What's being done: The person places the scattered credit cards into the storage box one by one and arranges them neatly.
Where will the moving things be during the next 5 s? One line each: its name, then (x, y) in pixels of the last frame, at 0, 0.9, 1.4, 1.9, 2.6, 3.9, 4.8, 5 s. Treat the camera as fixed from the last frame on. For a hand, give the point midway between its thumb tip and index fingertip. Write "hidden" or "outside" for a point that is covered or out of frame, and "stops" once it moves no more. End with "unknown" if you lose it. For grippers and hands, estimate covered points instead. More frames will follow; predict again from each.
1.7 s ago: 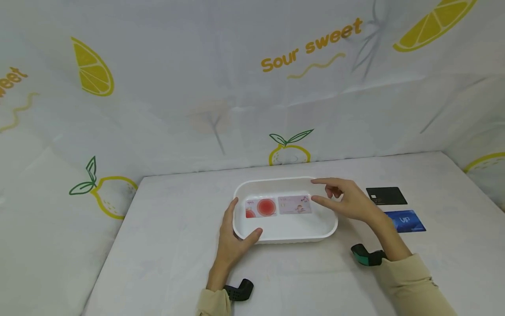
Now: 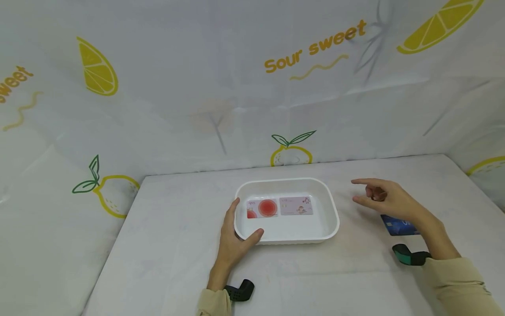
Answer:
right hand: (361, 194) (390, 197) (400, 199) (403, 199) (402, 198) (401, 200) stops

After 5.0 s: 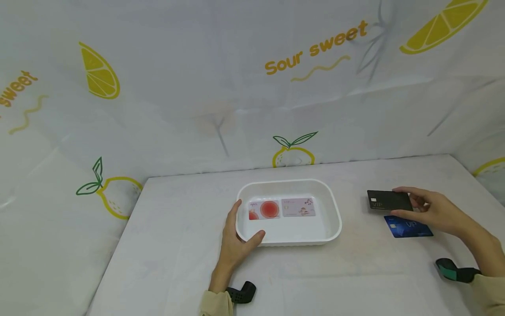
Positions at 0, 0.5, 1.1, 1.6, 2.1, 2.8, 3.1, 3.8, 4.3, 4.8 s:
black credit card: (390, 201) (382, 200) (369, 199) (351, 199) (330, 202) (311, 205) (302, 207) (284, 215) (273, 222) (267, 227)
right hand: (404, 205) (397, 204) (382, 204) (362, 204) (341, 208) (321, 211) (312, 213) (294, 219) (280, 228) (276, 232)

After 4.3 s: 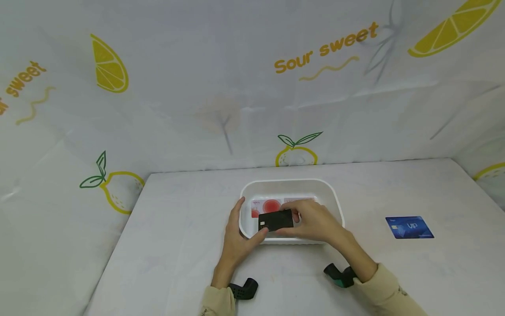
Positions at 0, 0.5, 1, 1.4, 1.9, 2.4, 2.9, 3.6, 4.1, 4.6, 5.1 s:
black credit card: (276, 220) (270, 225) stops
right hand: (284, 226) (279, 231) (280, 230) (280, 230) (279, 230) (278, 229) (278, 225) (292, 217) (306, 214) (318, 211) (334, 211)

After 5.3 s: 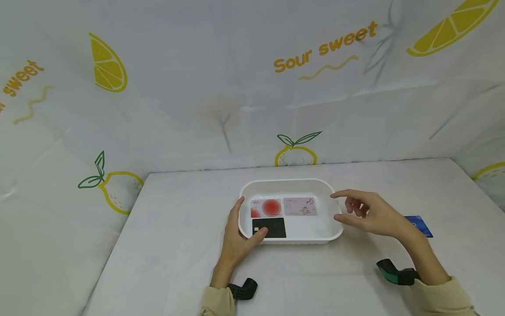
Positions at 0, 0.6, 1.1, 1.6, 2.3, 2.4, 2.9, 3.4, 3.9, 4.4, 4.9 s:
blue VIP credit card: (419, 225) (419, 225) (419, 225) (419, 225) (419, 225) (419, 225) (419, 225) (407, 225) (410, 225) (409, 227) (412, 221)
right hand: (341, 211) (363, 215) (384, 218) (407, 224) (423, 226) (424, 226) (420, 227) (424, 226) stops

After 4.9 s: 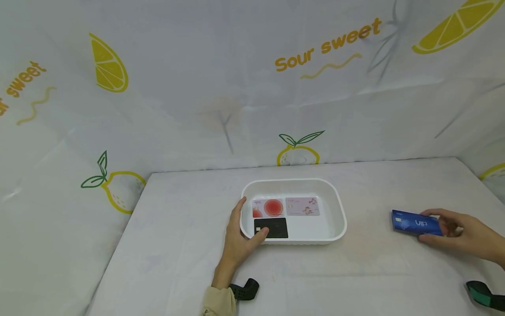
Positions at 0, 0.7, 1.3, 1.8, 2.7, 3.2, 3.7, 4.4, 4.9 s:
blue VIP credit card: (417, 223) (408, 219) (398, 217) (388, 215) (357, 209) (334, 208) (320, 210) (308, 217) (305, 222)
right hand: (430, 228) (420, 225) (412, 222) (402, 220) (370, 214) (346, 212) (332, 214) (320, 220) (317, 225)

